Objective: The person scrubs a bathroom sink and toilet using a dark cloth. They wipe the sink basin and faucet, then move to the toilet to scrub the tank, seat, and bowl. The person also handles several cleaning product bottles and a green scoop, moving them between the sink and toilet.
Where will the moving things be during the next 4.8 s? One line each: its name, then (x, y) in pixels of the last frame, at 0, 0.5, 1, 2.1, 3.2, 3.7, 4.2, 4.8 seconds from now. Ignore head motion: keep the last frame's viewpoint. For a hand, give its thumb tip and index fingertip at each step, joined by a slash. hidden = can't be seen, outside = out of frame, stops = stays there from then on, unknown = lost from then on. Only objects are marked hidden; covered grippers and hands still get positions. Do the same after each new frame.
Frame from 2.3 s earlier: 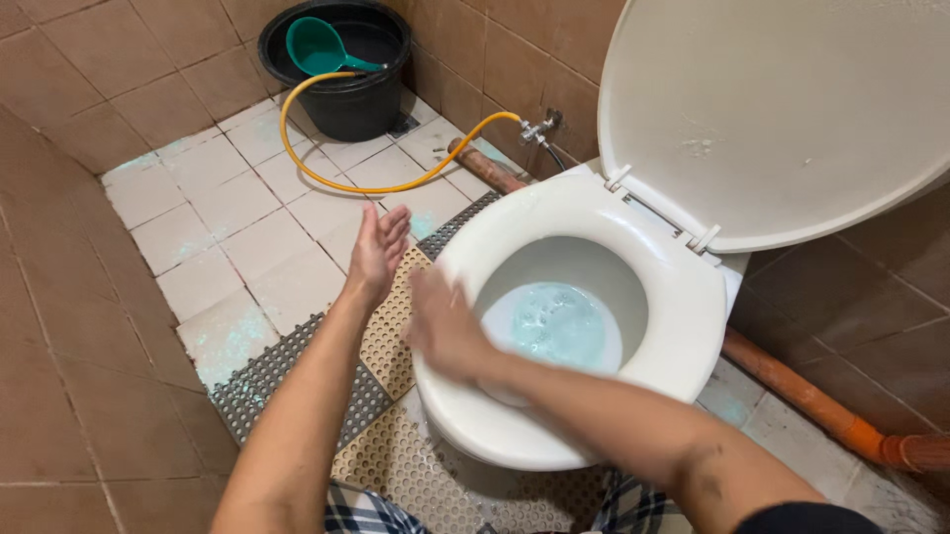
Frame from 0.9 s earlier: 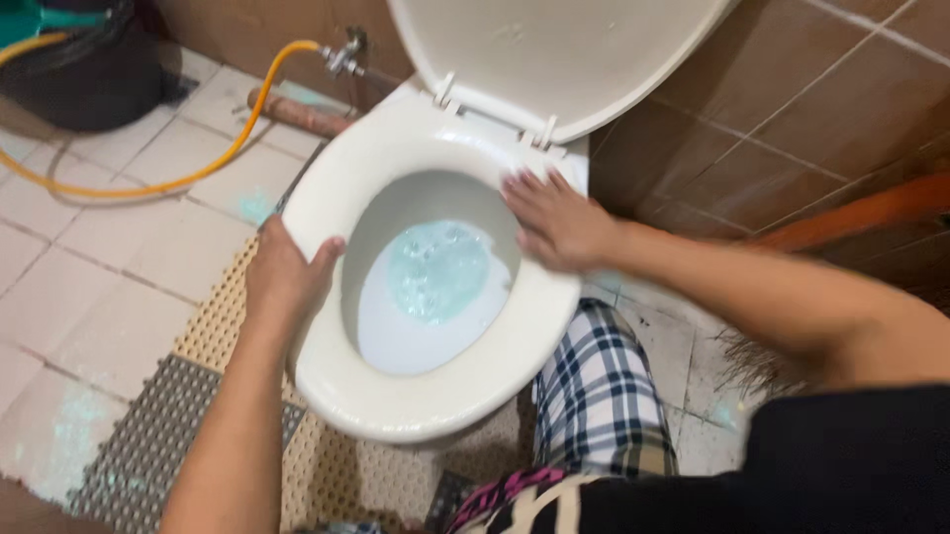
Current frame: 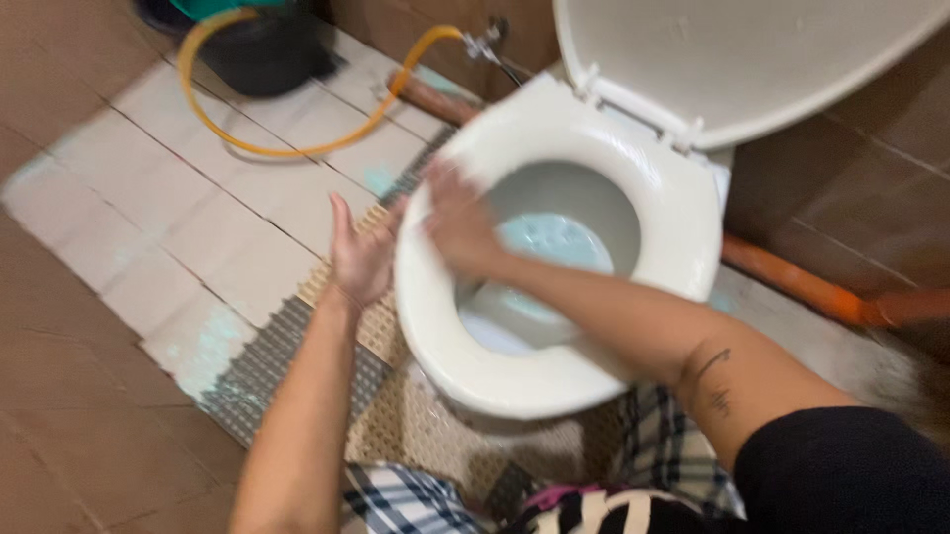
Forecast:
dark scrubbing cloth: hidden hidden (605, 149) (630, 144) (665, 255) (552, 158) hidden hidden
white toilet seat: (557, 252) (557, 252) (557, 252) (557, 252) outside outside stops
left hand: (342, 198)/(423, 196) (413, 256)/(368, 217) (428, 279)/(374, 231) (425, 287)/(375, 244) outside (415, 146)/(392, 122) (400, 210)/(373, 199) (397, 205)/(373, 195)
right hand: (423, 226)/(429, 168) (467, 150)/(467, 98) (572, 162)/(582, 107) (643, 182)/(617, 148) (660, 277)/(666, 232) (513, 138)/(517, 108) (452, 146)/(476, 109) (477, 124)/(478, 95)

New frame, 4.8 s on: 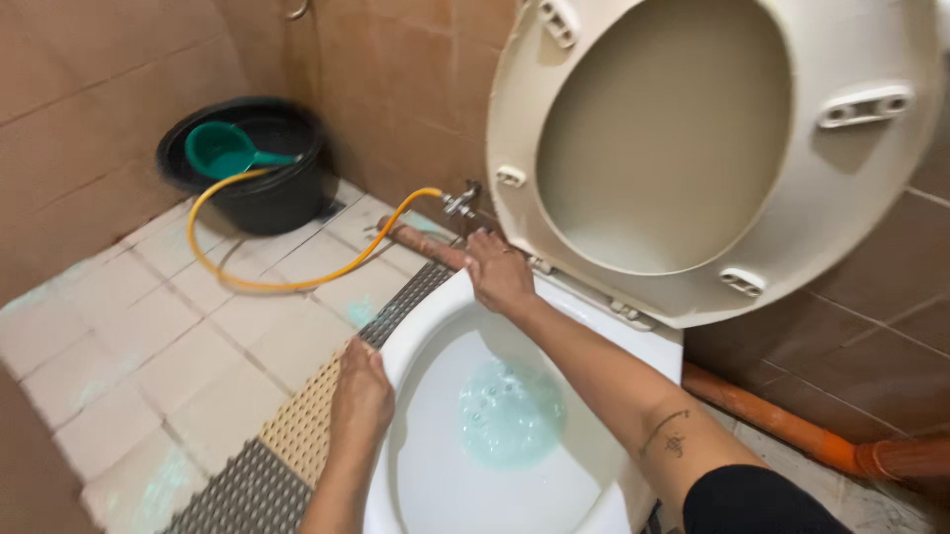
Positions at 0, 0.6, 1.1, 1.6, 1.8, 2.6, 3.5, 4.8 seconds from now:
dark scrubbing cloth: hidden (348, 366) (340, 480) outside (588, 500) hidden (437, 393) outside
left hand: (375, 353)/(353, 339) (293, 351)/(292, 328) (234, 379)/(259, 352) (437, 329)/(398, 296) (402, 373)/(388, 330) (408, 358)/(392, 324) (396, 356)/(385, 325) (395, 358)/(386, 330)
right hand: (459, 271)/(461, 247) (385, 379)/(369, 348) (369, 502)/(335, 449) outside/(454, 500) (614, 529)/(582, 497) outside/(418, 493) (420, 396)/(453, 372) outside/(470, 533)

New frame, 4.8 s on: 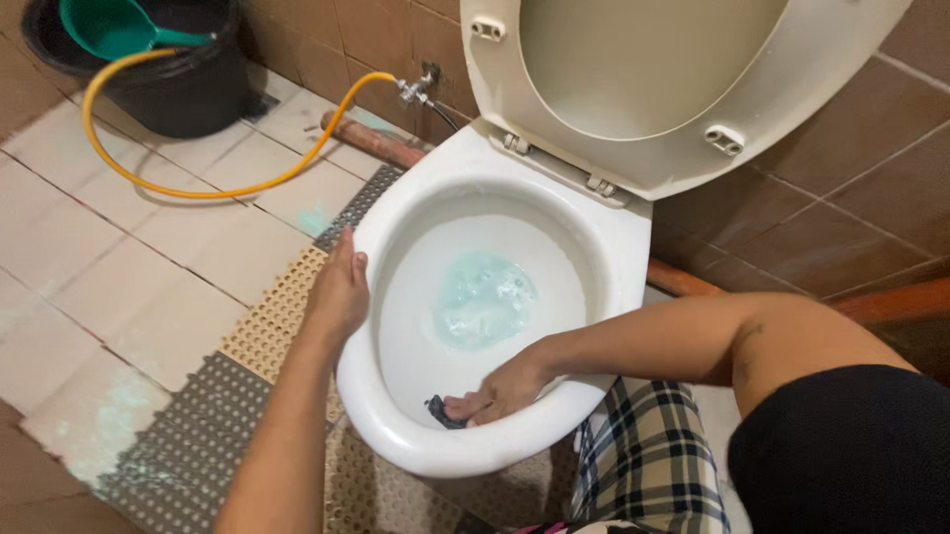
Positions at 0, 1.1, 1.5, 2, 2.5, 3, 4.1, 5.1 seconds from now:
dark scrubbing cloth: (444, 411) (404, 386) (412, 344) (389, 319) (390, 367) (539, 223) (409, 393) (448, 198)
right hand: (475, 433)/(448, 410) (433, 413)/(441, 406) (438, 339)/(448, 339) (404, 326)/(395, 304) (399, 341)/(406, 345) (525, 267)/(510, 253) (404, 373)/(401, 357) (447, 246)/(436, 195)

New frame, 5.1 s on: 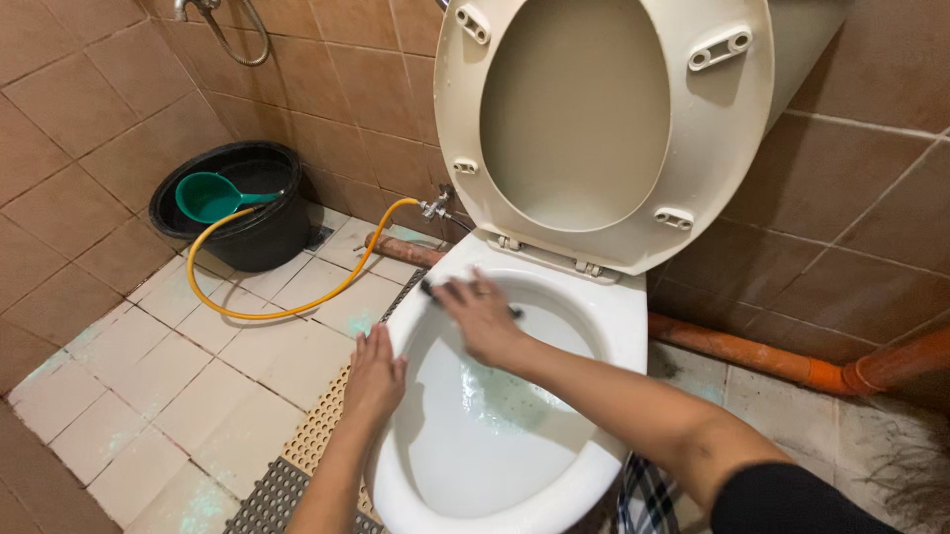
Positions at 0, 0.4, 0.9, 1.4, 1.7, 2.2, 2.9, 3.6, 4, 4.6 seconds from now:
dark scrubbing cloth: (453, 295) (441, 227) (467, 259) (629, 304) (635, 312) (587, 313) (352, 449) hidden hidden hidden
left hand: (400, 358)/(381, 326) (407, 338)/(385, 301) (411, 331)/(401, 289) (414, 326)/(409, 283) (415, 323)/(409, 281) (412, 323)/(406, 282) (340, 339)/(358, 325) (195, 420)/(267, 373) (226, 413)/(292, 373) (349, 362)/(343, 348)
right hand: (457, 338)/(442, 295) (432, 259)/(439, 232) (471, 277)/(468, 263) (622, 321)/(618, 311) (622, 320)/(619, 303) (585, 341)/(579, 311) (352, 488)/(357, 401) (370, 304)/(391, 279) (413, 512)/(400, 497) (368, 312)/(369, 305)

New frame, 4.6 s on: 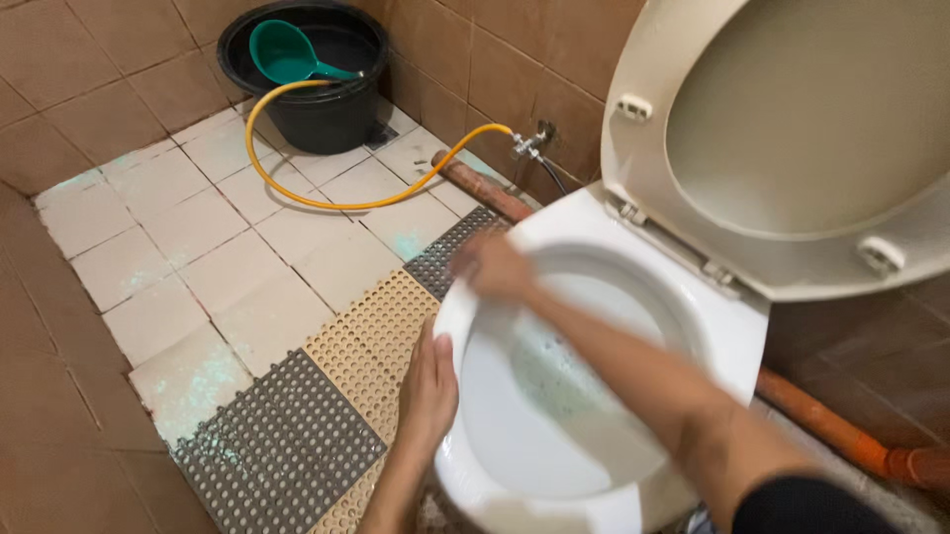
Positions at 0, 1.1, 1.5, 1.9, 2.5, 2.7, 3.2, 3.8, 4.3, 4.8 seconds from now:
dark scrubbing cloth: hidden hidden outside (833, 259) (587, 87) (530, 73) outside (312, 144) (322, 196) (315, 164)
green plastic scoop: (287, 52) (287, 52) (287, 52) (287, 52) (287, 52) (287, 52) (287, 52) (287, 52) (306, 130) (311, 113)
right hand: (458, 284)/(458, 276) (646, 506)/(629, 470) outside (830, 237)/(784, 260) (577, 76)/(566, 92) (512, 58)/(513, 69) outside/(386, 13) (312, 138)/(313, 149) (330, 189)/(334, 200) (309, 160)/(312, 170)

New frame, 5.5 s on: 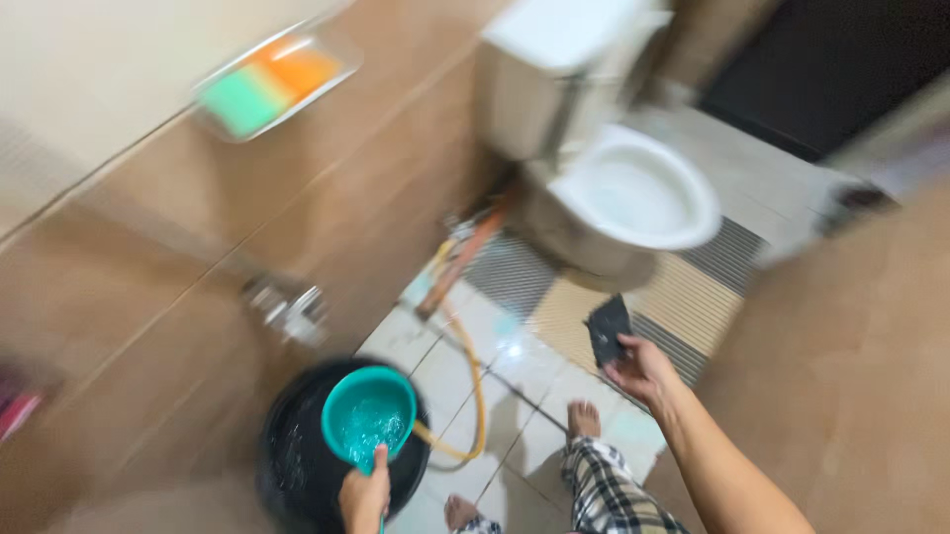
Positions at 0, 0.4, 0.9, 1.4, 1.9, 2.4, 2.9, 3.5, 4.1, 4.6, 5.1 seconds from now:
dark scrubbing cloth: (609, 329) (794, 312) (933, 102) (926, 32) outside outside outside outside outside outside hidden
green plastic scoop: (368, 418) (545, 289) (837, 125) outside outside outside outside outside outside outside outside
left hand: (383, 449)/(386, 494) (542, 344)/(527, 333) (760, 196)/(739, 194) (870, 88)/(846, 93) outside outside outside outside outside outside outside
right hand: (620, 339)/(612, 341) (778, 317)/(776, 315) (907, 136)/(907, 126) outside outside outside outside outside outside outside outside

